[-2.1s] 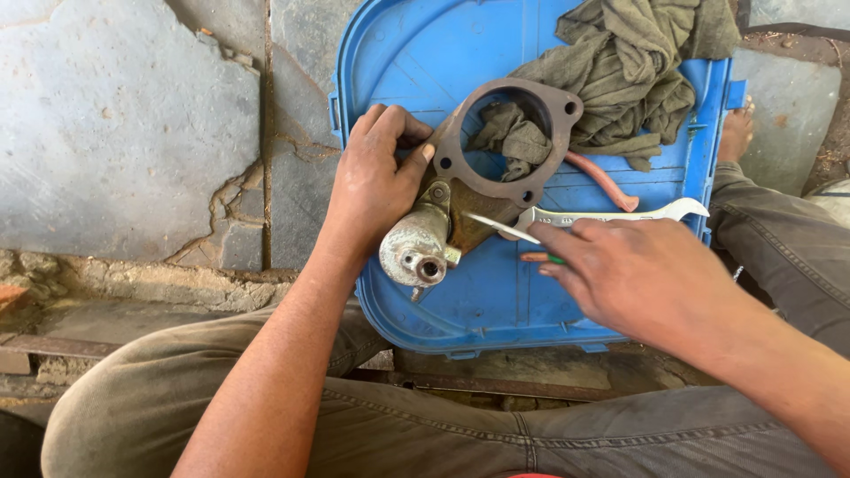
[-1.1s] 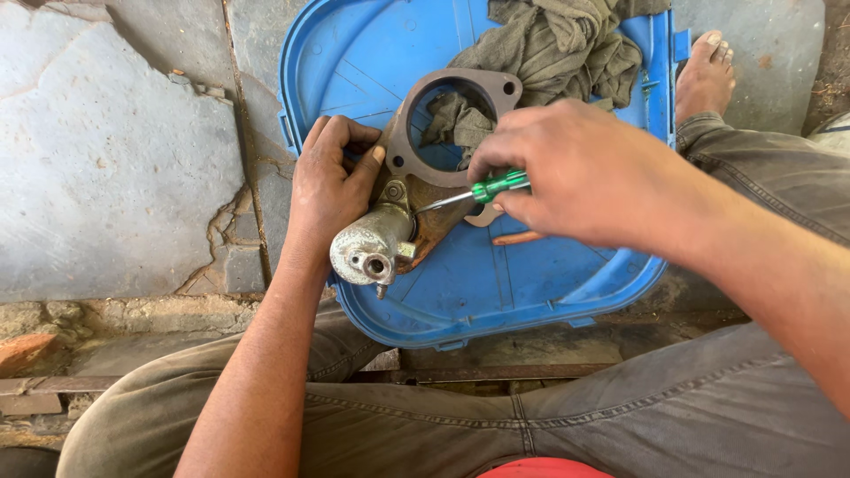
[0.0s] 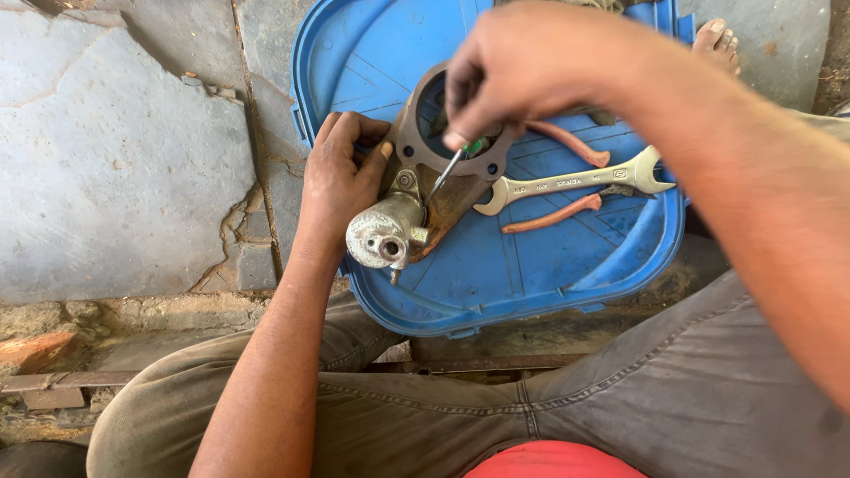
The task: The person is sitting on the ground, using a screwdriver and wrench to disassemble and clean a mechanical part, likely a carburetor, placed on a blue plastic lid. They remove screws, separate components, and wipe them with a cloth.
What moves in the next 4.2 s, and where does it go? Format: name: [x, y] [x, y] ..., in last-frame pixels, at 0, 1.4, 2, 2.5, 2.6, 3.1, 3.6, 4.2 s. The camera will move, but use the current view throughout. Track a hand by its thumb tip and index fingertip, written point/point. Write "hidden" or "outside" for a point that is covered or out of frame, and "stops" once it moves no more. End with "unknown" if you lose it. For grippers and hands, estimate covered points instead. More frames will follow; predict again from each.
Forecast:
rusty flanged metal assembly with silver cylinder: [432, 179] [440, 143] [409, 179] [419, 188] [417, 190] stops
green-handled screwdriver: [461, 153] hidden hidden [439, 215] [437, 213] [414, 157] [397, 115] [409, 101]
left hand: [386, 145]/[379, 135] [377, 153]/[370, 133] [366, 118]/[374, 109] [387, 141]/[398, 135] [383, 137]/[394, 135] [367, 129]/[385, 137] [359, 116]/[367, 123] [359, 121]/[363, 132]
right hand: [454, 146]/[466, 120] [387, 213]/[384, 179] [435, 186]/[438, 167] [453, 204]/[462, 189] [450, 197]/[460, 180] [409, 140]/[422, 129] [360, 49]/[381, 86] [394, 44]/[397, 66]

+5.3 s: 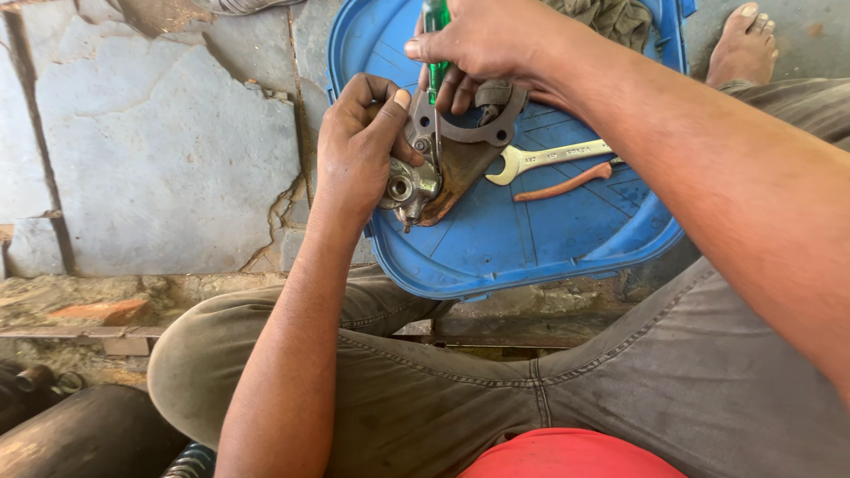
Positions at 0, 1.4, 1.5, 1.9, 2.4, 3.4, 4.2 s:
green-handled screwdriver: [434, 90] [485, 146] [488, 142] [485, 169] [480, 180] [515, 181] [515, 184]
left hand: [402, 93]/[402, 108] [393, 87]/[396, 103] [397, 88]/[401, 105] [414, 96]/[417, 104] [420, 105]/[433, 123] [419, 100]/[427, 124] [415, 98]/[425, 124]
right hand: [416, 50]/[428, 58] [491, 126]/[502, 109] [496, 118]/[509, 110] [499, 171]/[520, 149] [484, 191]/[520, 185] [526, 195]/[528, 172] [526, 201]/[527, 175]

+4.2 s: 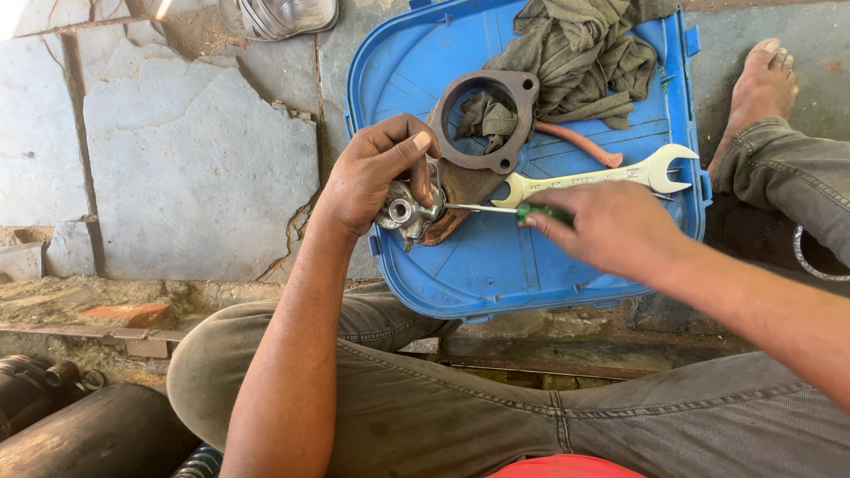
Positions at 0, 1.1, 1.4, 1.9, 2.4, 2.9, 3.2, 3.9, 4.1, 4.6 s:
green-handled screwdriver: [521, 211] [503, 229] [495, 237] [484, 248] [475, 253] [464, 232] [476, 264] [482, 222] [492, 218] [490, 227]
left hand: [424, 130]/[434, 154] [428, 136]/[439, 155] [425, 134]/[438, 155] [425, 130]/[438, 152] [421, 126]/[432, 149] [425, 123]/[438, 145] [430, 133]/[443, 154] [431, 132]/[443, 152] [429, 131]/[441, 151] [438, 138]/[450, 159]
right hand: [531, 229]/[533, 203] [518, 252]/[507, 215] [511, 263]/[499, 224] [510, 296]/[482, 237] [497, 298]/[470, 235] [478, 306]/[466, 227] [512, 317]/[485, 253] [507, 254]/[498, 218] [504, 239]/[493, 215] [503, 246]/[486, 215]

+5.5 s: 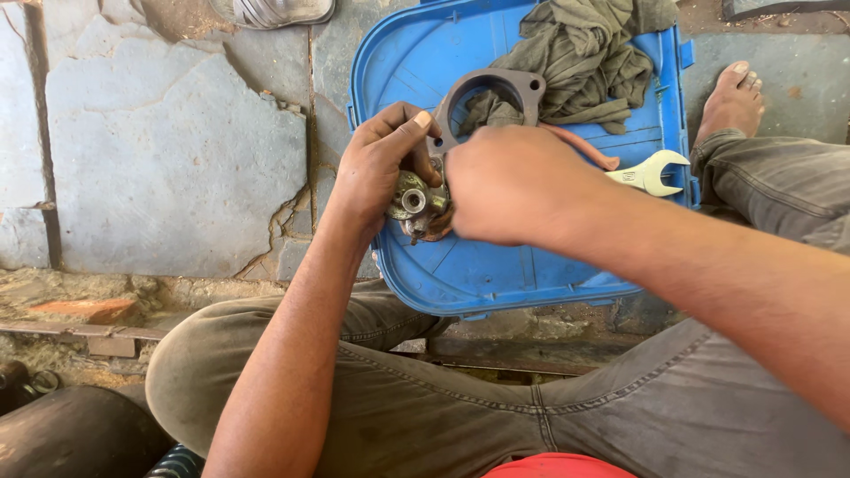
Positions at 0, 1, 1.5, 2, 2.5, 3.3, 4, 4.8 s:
green-handled screwdriver: hidden [469, 193] [510, 205] [482, 226] [486, 222] [493, 232] [488, 226] [497, 236]
right hand: [480, 208]/[489, 195] [494, 188]/[481, 180] [530, 233]/[506, 210] [511, 261]/[489, 221] [512, 249]/[490, 220] [517, 260]/[485, 219] [491, 252]/[485, 219] [481, 243]/[476, 223]

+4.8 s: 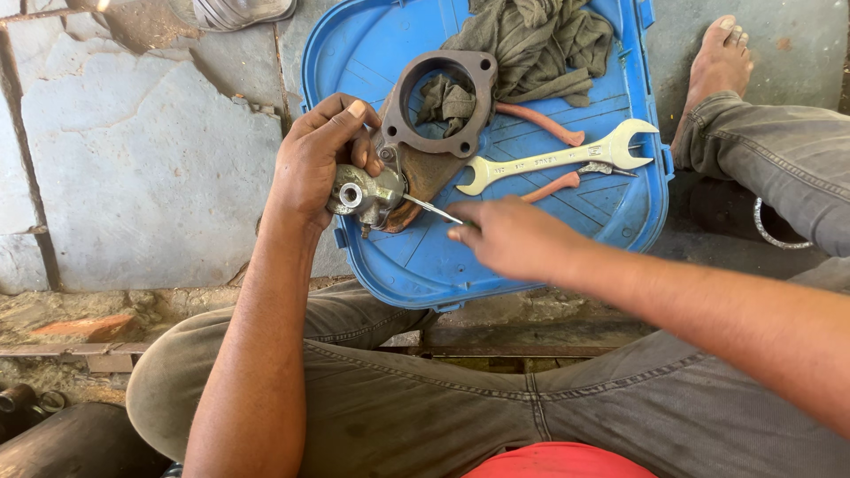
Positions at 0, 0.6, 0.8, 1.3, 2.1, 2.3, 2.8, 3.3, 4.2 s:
rusty flanged metal assembly with silver cylinder: [409, 154] [411, 154] [422, 154] [417, 178] [400, 157] [399, 151] [420, 155] [413, 147] [412, 130]
green-handled screwdriver: [465, 224] [421, 191] [417, 187] [408, 177] [439, 193] [438, 182] [533, 210] [514, 238] [540, 109]
left hand: [356, 102]/[372, 122] [364, 108]/[379, 127] [363, 113]/[386, 103] [366, 110]/[382, 136] [349, 104]/[369, 120] [345, 99]/[366, 115] [382, 109]/[396, 124] [355, 114]/[365, 120] [349, 103]/[374, 105]
right hand: [448, 233]/[444, 212] [433, 179]/[446, 158] [392, 158]/[395, 154] [423, 145]/[415, 131] [439, 189]/[448, 177] [442, 194]/[460, 181] [553, 236]/[544, 206] [532, 230]/[523, 224] [533, 152]/[545, 117]

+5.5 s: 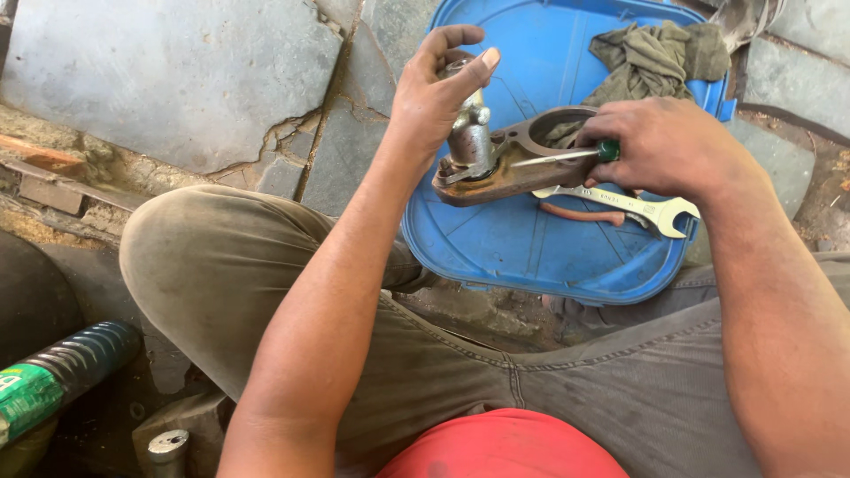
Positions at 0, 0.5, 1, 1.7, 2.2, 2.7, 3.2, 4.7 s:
rusty flanged metal assembly with silver cylinder: [511, 150] [517, 124] [522, 115] [547, 118] [545, 115] [536, 116] [549, 94] [555, 99]
green-handled screwdriver: [595, 153] [601, 102] [601, 99] [578, 204] [575, 203] [524, 187] [512, 184] [509, 199]
left hand: [494, 58]/[481, 35] [462, 22]/[458, 6] [466, 49]/[468, 16] [465, 74]/[483, 56] [467, 73]/[478, 57] [468, 66]/[471, 42] [551, 113]/[546, 75] [546, 114]/[524, 112]
right hand: [592, 181]/[586, 142] [590, 139]/[583, 86] [590, 128]/[581, 67] [589, 219]/[584, 196] [580, 223]/[585, 201] [515, 199]/[518, 190] [513, 186]/[502, 192] [515, 182]/[493, 185]

